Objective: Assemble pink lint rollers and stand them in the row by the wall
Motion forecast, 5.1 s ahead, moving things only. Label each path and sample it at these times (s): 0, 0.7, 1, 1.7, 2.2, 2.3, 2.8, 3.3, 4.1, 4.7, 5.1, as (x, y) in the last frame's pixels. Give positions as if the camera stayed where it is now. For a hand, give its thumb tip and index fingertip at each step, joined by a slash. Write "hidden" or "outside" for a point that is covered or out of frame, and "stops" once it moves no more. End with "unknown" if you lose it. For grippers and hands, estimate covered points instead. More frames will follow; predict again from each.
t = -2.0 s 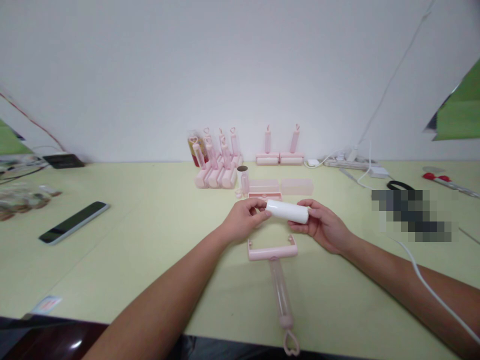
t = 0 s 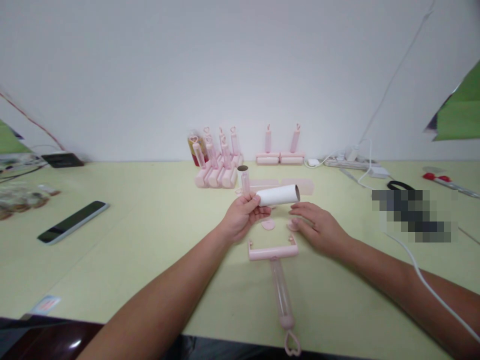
white adhesive paper roll: (277, 195) (270, 189) (267, 188) (281, 198) (340, 155) (341, 167) (330, 179) stops
pink roller frame: (273, 252) (273, 252) (273, 252) (273, 252) (273, 252) (273, 252) (278, 251) (262, 215) (265, 227) (251, 205) (275, 222)
translucent pink handle tube: (281, 289) (281, 289) (281, 289) (281, 289) (281, 289) (281, 289) (281, 289) (282, 224) (283, 232) (281, 233) (279, 251)
pink heart-loop handle cap: (291, 337) (291, 337) (291, 337) (291, 337) (291, 337) (291, 337) (291, 337) hidden hidden hidden (305, 248)
pink round end cap: (269, 225) (274, 220) (282, 221) (296, 217) stops
pink round end cap: (293, 226) hidden hidden hidden (310, 217) stops
left hand: (262, 198)/(262, 199) (256, 192)/(252, 196) (254, 191)/(251, 195) (265, 198)/(264, 200) (274, 211)/(273, 211) (279, 220)/(278, 222) (282, 257)/(273, 249) (271, 210)/(262, 215) (275, 222)/(283, 221) (264, 199)/(263, 200) (276, 222)/(281, 221)
right hand: (296, 223)/(287, 216) (284, 253)/(270, 224) (289, 253)/(278, 229) (296, 217)/(302, 187) (341, 153)/(360, 140) (337, 160)/(350, 149) (328, 171)/(337, 160) (297, 229)/(291, 225) (297, 240)/(295, 243) (300, 241)/(299, 242) (298, 247)/(300, 239)

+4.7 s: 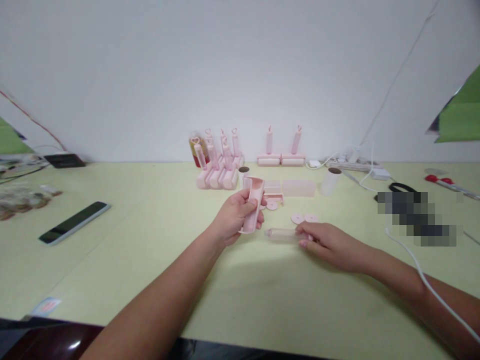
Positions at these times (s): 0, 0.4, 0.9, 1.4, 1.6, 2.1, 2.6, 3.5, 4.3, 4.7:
pink roller frame: (253, 206) (277, 223) (296, 214) (307, 201) (302, 199) stops
translucent pink handle tube: (283, 235) (281, 253) (285, 261) stops
pink heart-loop handle cap: hidden (307, 250) (315, 259) stops
pink round end cap: (298, 218) (298, 218) (298, 218) (298, 218) (298, 218) (297, 218) (297, 214) (297, 207) stops
pink round end cap: (311, 218) (311, 218) (311, 218) (311, 218) (311, 218) (308, 219) (309, 214) (310, 206) stops
left hand: (266, 201)/(264, 201) (277, 224)/(283, 223) (286, 227)/(287, 205) (281, 224)/(284, 215) (281, 225)/(284, 219) (281, 224)/(283, 220) (283, 228)/(286, 226) (287, 234)/(289, 234) (288, 246)/(290, 243) (291, 254)/(289, 249)
right hand: (302, 243)/(301, 244) (300, 249)/(302, 241) (316, 212)/(310, 206) (322, 202)/(325, 202) (319, 203)/(322, 205) (305, 223)/(302, 220) (299, 228)/(298, 213) (303, 214)/(303, 199) (311, 213)/(311, 202) (310, 213)/(307, 202)

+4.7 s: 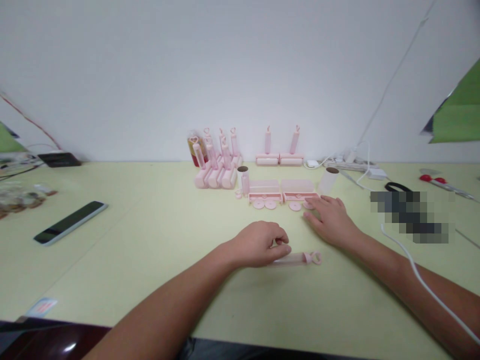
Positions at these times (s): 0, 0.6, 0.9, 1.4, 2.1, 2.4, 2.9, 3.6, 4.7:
translucent pink handle tube: (286, 260) (282, 238) (289, 244) (289, 245) (282, 225) (283, 232) (286, 233) (325, 188) (326, 188)
pink heart-loop handle cap: (313, 258) (304, 237) (298, 238) (305, 242) (339, 196) (334, 193) (328, 194) stops
left hand: (290, 253)/(287, 247) (280, 243)/(282, 238) (296, 249)/(289, 244) (301, 253)/(293, 246) (285, 232)/(286, 221) (287, 237)/(292, 226) (284, 239)/(285, 222) (296, 243)/(291, 232) (294, 250)/(292, 245)
right hand: (308, 212)/(305, 201) (295, 245)/(302, 249) (291, 240)/(303, 255) (297, 246)/(310, 256) (335, 198)/(342, 204) (332, 195)/(336, 198) (329, 187)/(335, 181) (329, 187)/(332, 186) (322, 192)/(330, 189)

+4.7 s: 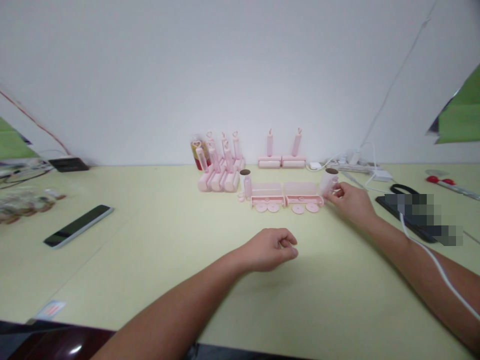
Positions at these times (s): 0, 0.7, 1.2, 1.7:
right hand: (326, 195)/(333, 191) (329, 195)/(333, 193) (355, 168)/(356, 169) (304, 127)/(308, 119)

